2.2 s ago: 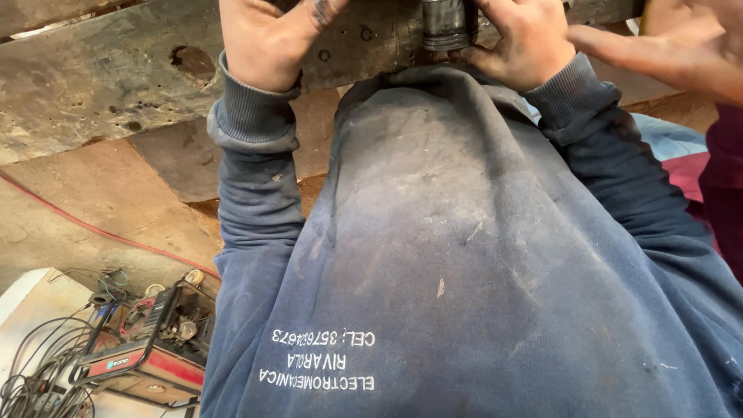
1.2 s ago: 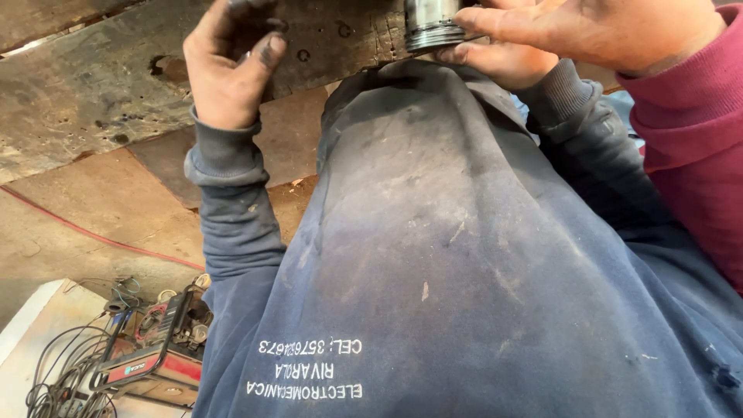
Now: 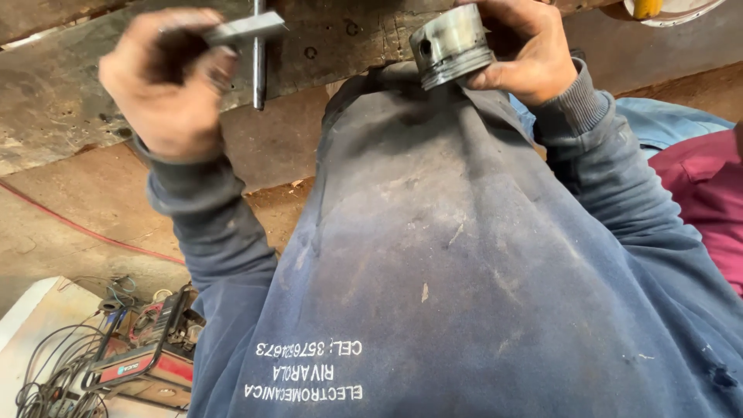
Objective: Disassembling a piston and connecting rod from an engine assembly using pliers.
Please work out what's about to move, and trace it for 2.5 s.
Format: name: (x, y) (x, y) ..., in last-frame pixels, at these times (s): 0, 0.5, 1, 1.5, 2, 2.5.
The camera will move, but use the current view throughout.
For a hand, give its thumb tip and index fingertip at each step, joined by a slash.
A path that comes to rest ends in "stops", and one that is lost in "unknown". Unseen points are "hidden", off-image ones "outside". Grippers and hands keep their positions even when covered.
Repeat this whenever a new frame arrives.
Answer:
metal engine piston: (450, 46) (444, 68) (443, 72) (443, 71) (423, 69) (405, 79)
steel piston wrist pin: (246, 28) (387, 78) (385, 77) (385, 71) (380, 70) (368, 75)
left hand: (225, 37)/(213, 18) (369, 93)/(364, 64) (365, 89)/(360, 58) (369, 84)/(365, 56) (383, 84)/(378, 50) (352, 79)/(381, 21)
right hand: (467, 83)/(464, 12) (466, 106)/(461, 19) (472, 98)/(455, 31) (486, 72)/(453, 29) (456, 53)/(428, 53) (439, 78)/(415, 37)

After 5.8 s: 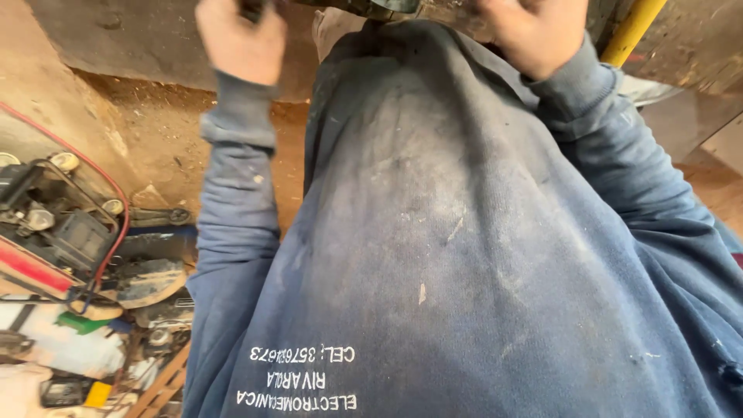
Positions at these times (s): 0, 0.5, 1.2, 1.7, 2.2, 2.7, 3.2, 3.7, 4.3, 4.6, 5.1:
red-handled needle-nose pliers: hidden hidden hidden hidden (528, 8) (589, 91) (600, 92) (457, 100) (451, 91) (453, 85) (436, 86)
small wire circlip: hidden hidden (353, 64) (396, 72) (396, 52) (395, 46) (400, 45) (408, 29) (406, 31) (413, 32) (389, 19)
right hand: outside/(481, 1) (518, 12)/outside (429, 55)/(425, 44) (461, 50)/(467, 35) (546, 36)/(555, 14) (561, 139)/(536, 97) (543, 191)/(510, 107) (478, 167)/(453, 127) (462, 160)/(435, 110) (465, 156)/(447, 118) (445, 150)/(435, 114)

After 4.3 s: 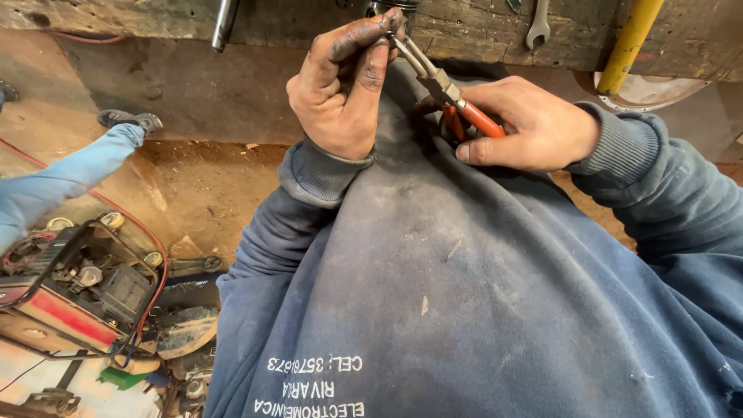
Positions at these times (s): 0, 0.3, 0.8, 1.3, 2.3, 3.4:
red-handled needle-nose pliers: (443, 89) (446, 84) (428, 86) (425, 82) stops
small wire circlip: (389, 35) (395, 36) (372, 27) stops
left hand: (382, 47)/(376, 20) (385, 49)/(382, 29) (365, 41)/(355, 18) (362, 44)/(353, 25) (366, 47)/(356, 22) (364, 49)/(360, 29)
right hand: (463, 156)/(431, 111) (466, 153)/(444, 118) (445, 149)/(432, 115) (442, 147)/(425, 111) (440, 142)/(426, 104) (429, 140)/(429, 108)

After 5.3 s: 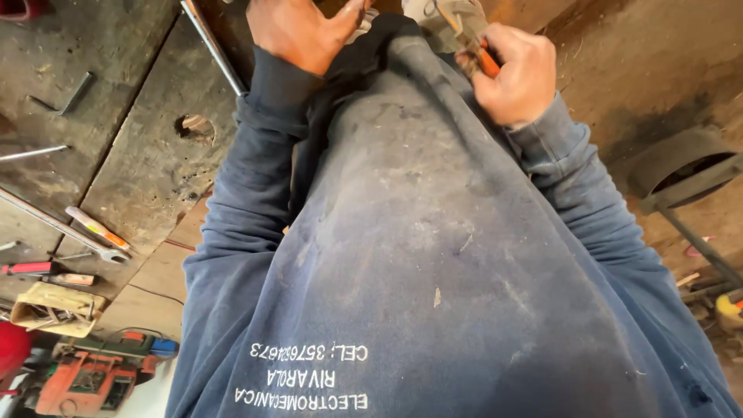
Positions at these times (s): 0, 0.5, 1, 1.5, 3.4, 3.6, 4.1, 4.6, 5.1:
metal engine piston: hidden hidden (308, 21) (337, 26) (347, 34) (337, 40) (334, 59) (337, 52) (330, 52)
red-handled needle-nose pliers: (470, 37) (454, 7) outside outside (421, 17) (400, 27) (365, 64) (364, 60) (385, 59)
right hand: (464, 57)/(484, 55) (462, 18)/(470, 4) outside (509, 12)/outside (471, 23)/(505, 15) (464, 23)/(513, 22) (451, 37)/(485, 18) (452, 19)/(492, 37) (471, 40)/(493, 49)

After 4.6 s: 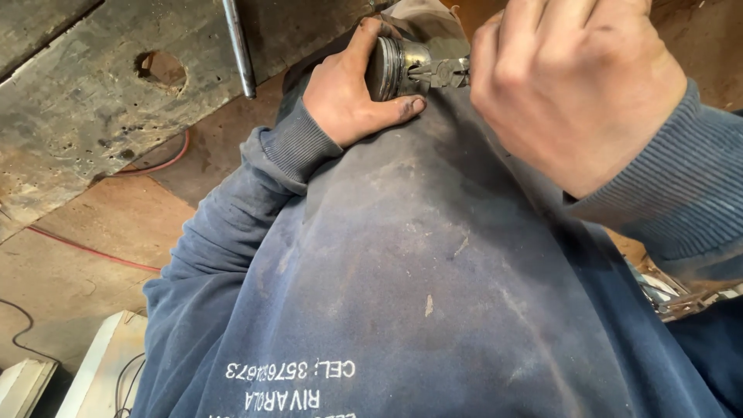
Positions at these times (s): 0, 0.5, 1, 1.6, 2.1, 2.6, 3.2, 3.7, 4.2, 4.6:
red-handled needle-nose pliers: (448, 73) (461, 75) (470, 57) (478, 53) (476, 56) (467, 54) (466, 58) stops
left hand: (419, 107)/(391, 24) (419, 96)/(383, 26) (418, 94)/(380, 9) (416, 89)/(374, 16) (413, 89)/(373, 15) (413, 94)/(369, 21) (415, 91)/(373, 18) (414, 98)/(378, 29) stops
right hand: (546, 41)/(590, 58) (554, 62)/(576, 71) (526, 44)/(559, 50) (506, 52)/(554, 45) (515, 53)/(554, 40) (533, 37)/(552, 28) (537, 36)/(559, 43) (540, 35)/(557, 32) (515, 46)/(554, 50) (539, 37)/(548, 40)

